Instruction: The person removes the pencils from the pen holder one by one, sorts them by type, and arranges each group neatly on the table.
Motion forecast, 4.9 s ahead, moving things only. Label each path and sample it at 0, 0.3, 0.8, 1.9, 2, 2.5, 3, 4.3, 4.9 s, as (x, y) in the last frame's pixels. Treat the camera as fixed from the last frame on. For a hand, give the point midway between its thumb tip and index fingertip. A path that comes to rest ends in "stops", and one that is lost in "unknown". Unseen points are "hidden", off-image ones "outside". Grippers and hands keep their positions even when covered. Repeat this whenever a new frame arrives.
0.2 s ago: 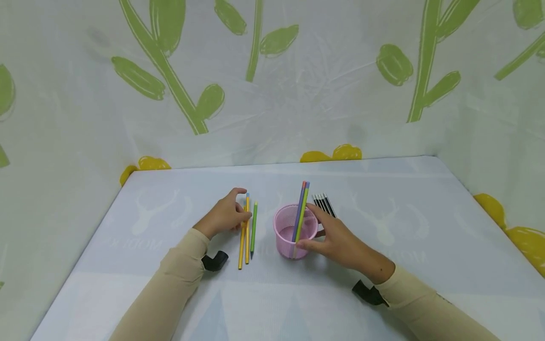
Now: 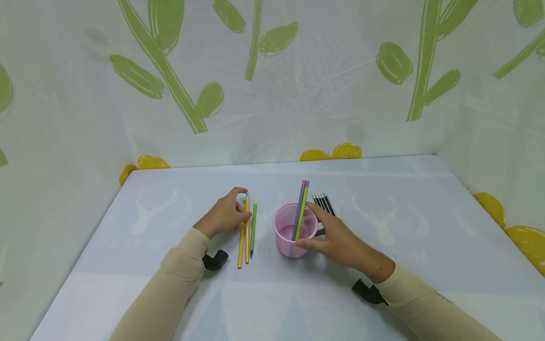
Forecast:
yellow pencil with blue eraser: (248, 229) (247, 230) (245, 234) (252, 248) stops
purple pencil with red eraser: (298, 212) (298, 212) (298, 212) (298, 212) (298, 212) (298, 212) (298, 213) (282, 206) (247, 198)
left hand: (247, 203) (248, 205) (249, 208) (277, 195) (283, 196) (298, 195) (300, 199) (280, 190) (236, 178)

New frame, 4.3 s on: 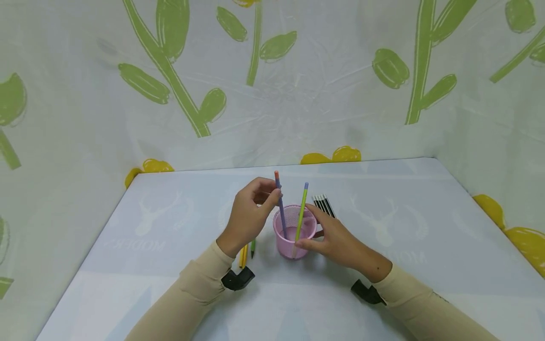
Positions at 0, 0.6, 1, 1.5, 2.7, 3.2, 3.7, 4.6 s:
purple pencil with red eraser: (281, 206) (248, 197) (240, 214) (238, 230) (244, 229) stops
left hand: (279, 190) (237, 178) (236, 192) (238, 209) (245, 212) (266, 195) (291, 191) (300, 194)

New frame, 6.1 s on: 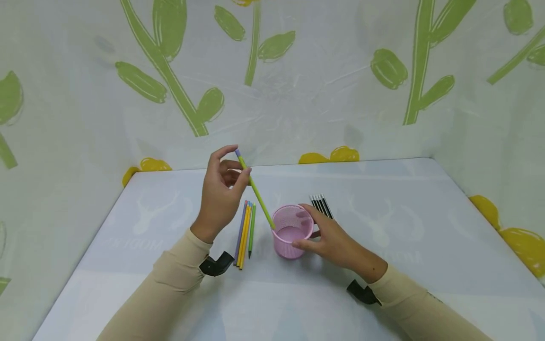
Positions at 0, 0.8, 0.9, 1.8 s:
lime green pencil with lavender eraser: (256, 191) (234, 225) (235, 227) (238, 234)
left hand: (241, 159) (234, 192) (235, 195) (243, 208)

